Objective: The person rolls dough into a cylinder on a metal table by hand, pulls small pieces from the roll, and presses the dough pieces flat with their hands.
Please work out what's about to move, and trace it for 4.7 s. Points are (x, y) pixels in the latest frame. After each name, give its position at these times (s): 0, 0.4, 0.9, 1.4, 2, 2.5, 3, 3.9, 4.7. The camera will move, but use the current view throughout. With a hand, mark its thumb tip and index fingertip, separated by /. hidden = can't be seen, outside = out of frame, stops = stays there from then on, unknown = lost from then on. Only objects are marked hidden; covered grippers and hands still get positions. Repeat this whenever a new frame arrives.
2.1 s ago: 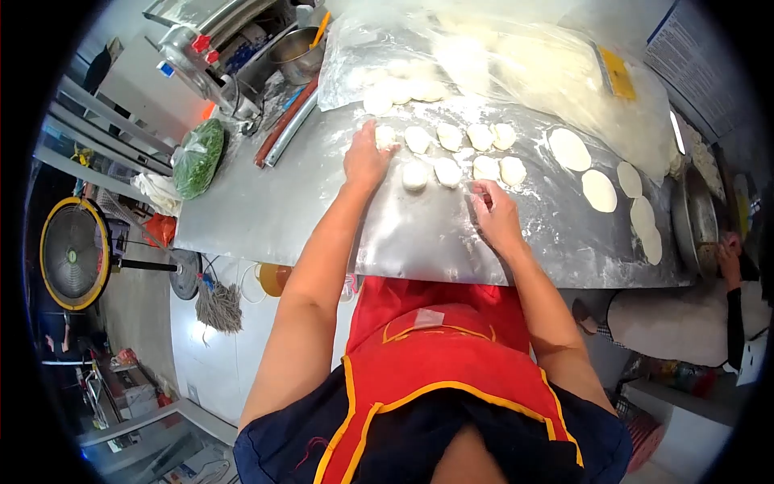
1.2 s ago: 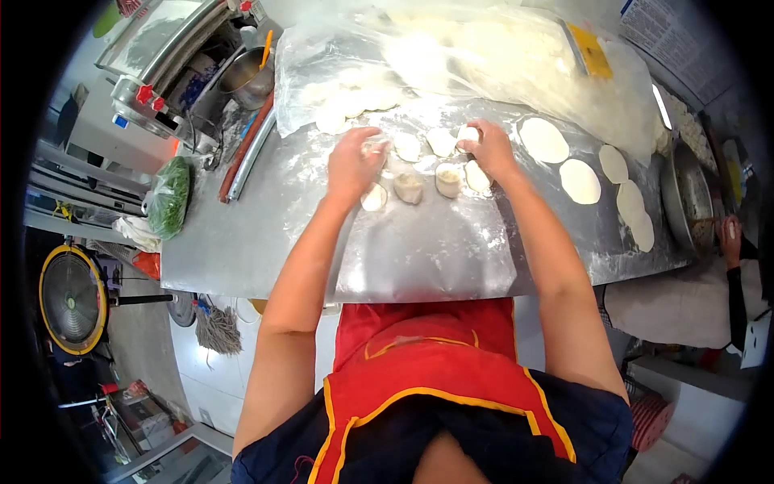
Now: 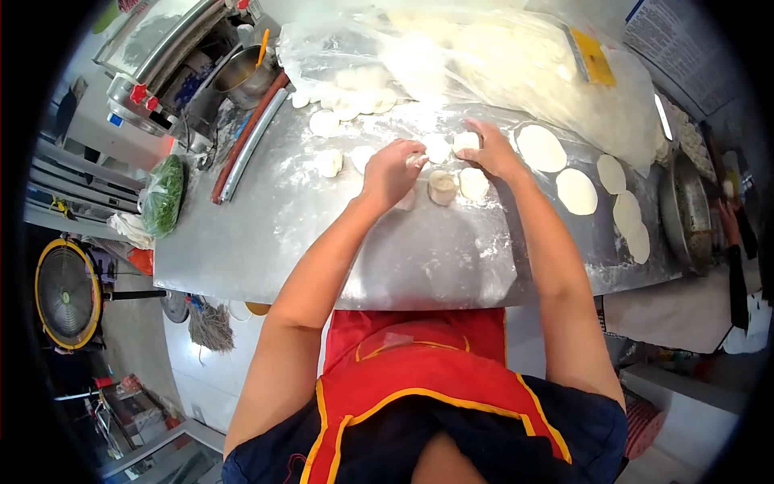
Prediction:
left hand: (424, 159)/(422, 149) (459, 185)/(461, 166) (480, 188)/(474, 183) (453, 175)/(455, 156) (448, 203)/(454, 177) (447, 202)/(449, 192) (422, 157)/(427, 138) (380, 167)/(382, 153) (403, 176)/(406, 179)
right hand: (462, 147)/(468, 125) (476, 191)/(484, 176) (482, 185)/(484, 179) (511, 190)/(517, 178) (453, 195)/(460, 178) (465, 171)/(462, 167) (435, 151)/(446, 143) (425, 197)/(422, 186) (440, 175)/(433, 168)

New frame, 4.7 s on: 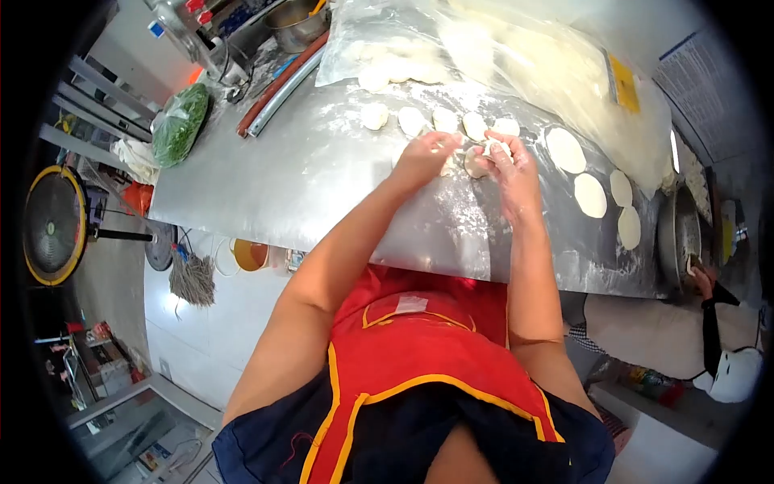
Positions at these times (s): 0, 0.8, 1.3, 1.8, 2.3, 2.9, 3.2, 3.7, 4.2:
large dough lump: hidden (407, 199) (397, 183) (387, 167) (377, 152) hidden hidden hidden hidden
left hand: (456, 139)/(451, 145) (404, 166)/(416, 186) (361, 132)/(356, 110) (379, 116)/(376, 108) (371, 119)/(387, 128) (391, 121)/(380, 135) (432, 128)/(432, 111) (453, 133)/(445, 126) (496, 136)/(500, 113)
right hand: (494, 144)/(486, 137) (425, 178)/(423, 173) (375, 120)/(386, 102) (378, 115)/(377, 108) (401, 143)/(395, 133) (447, 122)/(458, 112) (446, 120)/(453, 115) (478, 116)/(480, 115) (506, 134)/(516, 126)

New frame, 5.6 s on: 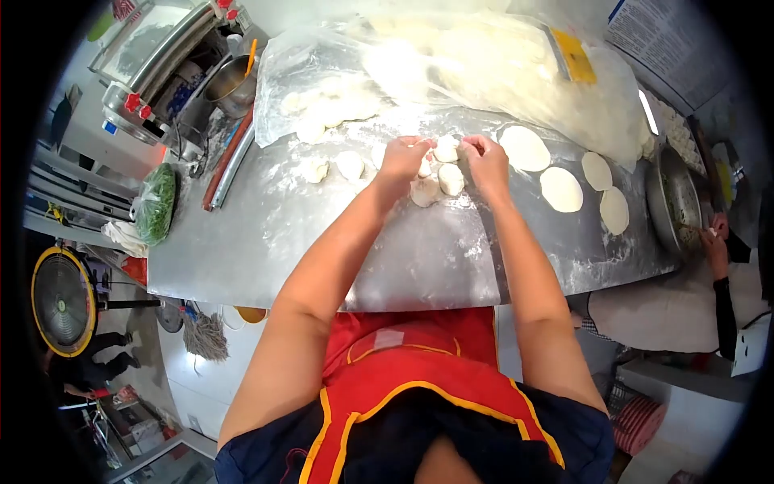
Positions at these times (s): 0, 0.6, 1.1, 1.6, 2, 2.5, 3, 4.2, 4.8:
large dough lump: hidden hidden (411, 195) (389, 195) (371, 195) (348, 195) (378, 211) (429, 202) (391, 236)
left hand: (431, 140)/(434, 148) (457, 154)/(448, 144) (403, 156)/(419, 165) (347, 166)/(331, 167) (353, 173)/(356, 162) (343, 172)/(364, 172) (362, 183)/(391, 186) (367, 200)/(393, 197) (386, 204)/(406, 200)
right hand: (465, 144)/(464, 141) (464, 131)/(463, 131) (421, 177)/(415, 165) (351, 172)/(360, 154) (360, 162)/(361, 162) (348, 194)/(349, 179) (379, 196)/(380, 177) (448, 178)/(432, 178) (388, 223)/(390, 186)

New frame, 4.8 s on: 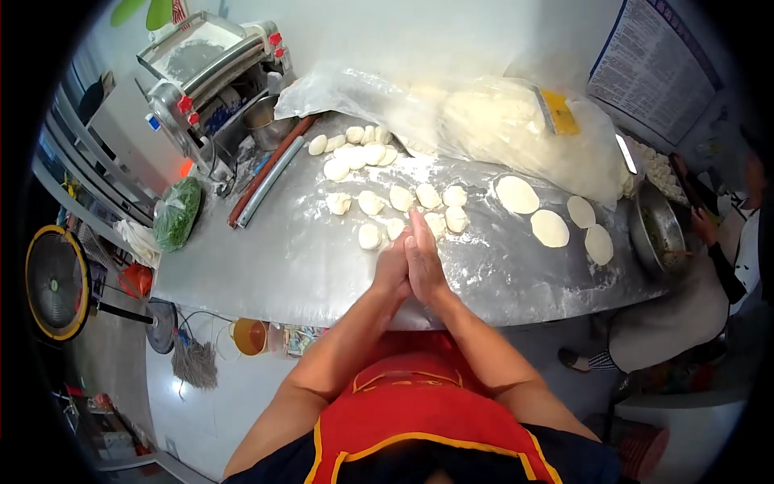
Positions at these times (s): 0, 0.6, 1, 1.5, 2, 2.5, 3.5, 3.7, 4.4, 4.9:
large dough lump: (409, 257) (426, 245) (421, 255) (413, 267) (424, 256) (406, 240) (416, 264) (408, 262) (324, 238) (323, 234)
left hand: (405, 231)/(420, 230) (393, 227)/(436, 235) (416, 225)/(439, 228) (416, 242)/(433, 241) (411, 231)/(439, 234) (391, 210)/(407, 228) (405, 239)/(429, 245) (399, 241)/(415, 241) (324, 225)/(317, 217) (343, 208)/(318, 193)
right hand: (411, 239)/(411, 214) (426, 223)/(421, 231) (421, 231)/(429, 211) (396, 264)/(402, 262) (428, 221)/(420, 247) (439, 219)/(433, 205) (421, 232)/(416, 251) (410, 240)/(407, 228) (428, 241)/(433, 228) (431, 237)/(437, 223)

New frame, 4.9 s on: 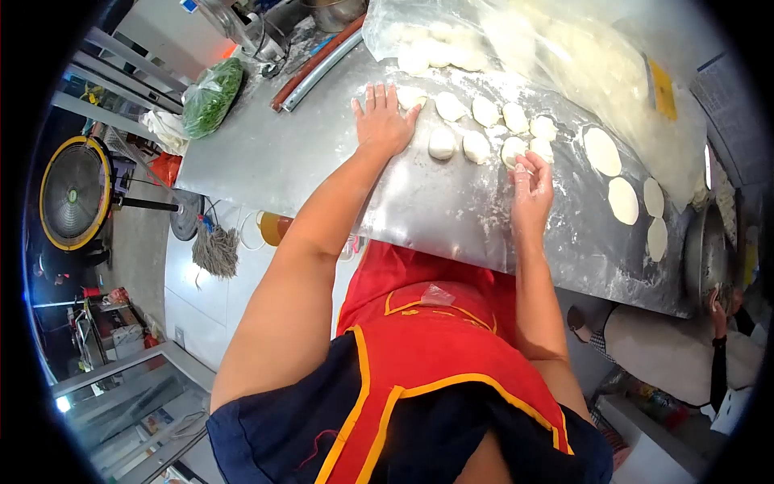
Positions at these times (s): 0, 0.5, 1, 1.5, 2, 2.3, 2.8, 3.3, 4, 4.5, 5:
large dough lump: (386, 131) (391, 134) (389, 154) (434, 167) (411, 173) (421, 182) hidden hidden hidden hidden (521, 155)
small dough piece: (542, 150) (542, 150) (542, 150) (542, 150) (542, 150) (540, 151) (515, 149) (546, 155) (543, 153) (546, 166) (546, 166)
left hand: (416, 106)/(388, 84) (394, 135)/(381, 122) (387, 167)/(376, 147) (431, 182)/(434, 156) (405, 154)/(416, 153) (438, 148)/(435, 162) (506, 155)/(505, 136) (517, 151)/(505, 141) (536, 150)/(535, 139) (544, 162)/(537, 150) (528, 132)/(539, 139)
right hand: (518, 168)/(526, 153) (520, 175)/(525, 159) (498, 174)/(505, 158) (441, 181)/(445, 159) (491, 181)/(493, 170) (533, 160)/(537, 152) (516, 142)/(520, 143) (565, 130)/(559, 130) (537, 147)/(543, 143) (570, 145)/(567, 140) (556, 157)/(552, 151)

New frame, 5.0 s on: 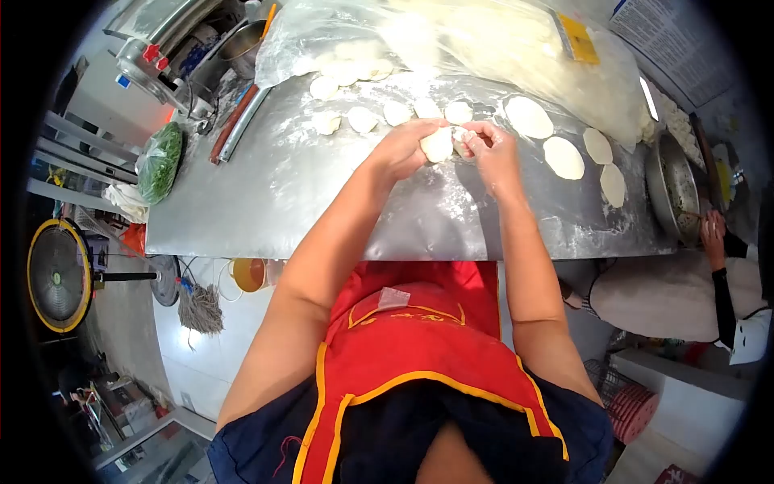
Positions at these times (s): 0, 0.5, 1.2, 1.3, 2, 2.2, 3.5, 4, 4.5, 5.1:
large dough lump: (437, 144) (412, 152) (405, 198) (411, 205) (415, 201) (415, 194) (285, 135) stops
left hand: (433, 120)/(447, 124) (399, 133)/(411, 128) (402, 192)/(402, 194) (409, 203)/(401, 198) (336, 174)/(336, 168) (330, 167)/(328, 161) (283, 162)/(268, 150) stops
right hand: (465, 135)/(460, 130) (418, 157)/(419, 145) (412, 189)/(410, 186) (419, 191)/(416, 185) (385, 184)/(393, 147) (387, 179)/(398, 142) (360, 74)/(365, 60) (407, 42)/(410, 35) (419, 51)/(421, 42) (387, 101)/(372, 99)

